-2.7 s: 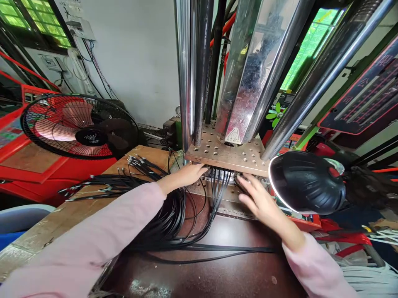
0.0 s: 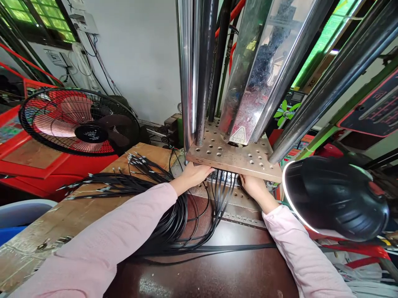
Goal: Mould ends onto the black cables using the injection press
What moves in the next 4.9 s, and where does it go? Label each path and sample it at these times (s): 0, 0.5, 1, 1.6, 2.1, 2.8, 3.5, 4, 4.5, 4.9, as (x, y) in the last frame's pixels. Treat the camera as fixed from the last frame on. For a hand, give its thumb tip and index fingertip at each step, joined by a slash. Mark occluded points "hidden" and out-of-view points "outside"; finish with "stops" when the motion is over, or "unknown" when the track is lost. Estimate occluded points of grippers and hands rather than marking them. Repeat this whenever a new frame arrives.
few loose black cables: (224, 248) (224, 248) (224, 248) (224, 248) (224, 248) (224, 248) (243, 257) (221, 231) (228, 233) (223, 228)

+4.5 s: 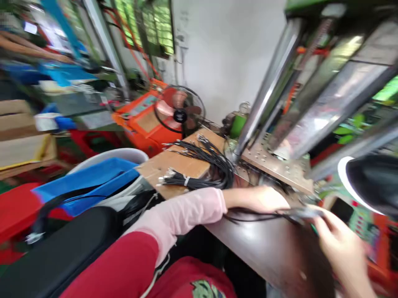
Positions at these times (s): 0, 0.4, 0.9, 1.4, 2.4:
few loose black cables: (261, 217) (255, 212) (253, 213) (254, 219) (249, 215)
left hand: (285, 211)/(285, 217) (277, 207)/(274, 205) (292, 212)/(288, 207) (281, 208)/(280, 212) (279, 209)/(275, 212)
right hand: (315, 217)/(308, 210) (299, 206)/(299, 207) (289, 207)/(287, 206) (294, 220)/(291, 217) (292, 219)/(287, 212)

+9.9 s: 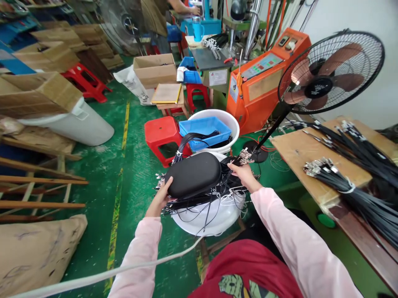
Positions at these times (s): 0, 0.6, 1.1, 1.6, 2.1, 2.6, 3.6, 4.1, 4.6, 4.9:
thick tied bundle of black cables: (228, 167) (219, 165) (284, 113) (392, 28) hidden hidden hidden hidden hidden hidden
black oval case: (193, 174) (171, 186) (191, 195) (204, 214) (204, 214) (204, 214) hidden hidden hidden hidden
left hand: (173, 178)/(171, 177) (151, 198)/(154, 193) (169, 193)/(166, 185) unknown
right hand: (228, 164)/(230, 163) (223, 138)/(227, 138) unknown

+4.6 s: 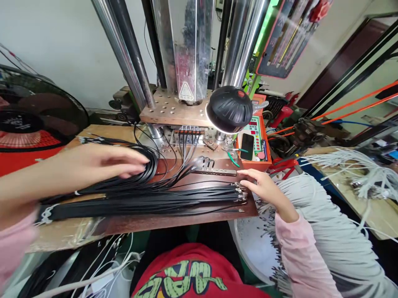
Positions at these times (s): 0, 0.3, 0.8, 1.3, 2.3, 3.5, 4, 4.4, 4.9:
metal jig strip: (215, 172) (215, 172) (215, 172) (217, 174) (209, 168) (202, 172) stops
right hand: (242, 182)/(236, 174) (232, 184)/(227, 177) (224, 185)/(221, 182) (223, 177)/(219, 177) (218, 164)/(214, 162) (214, 166)/(207, 167) (216, 165)/(211, 164) stops

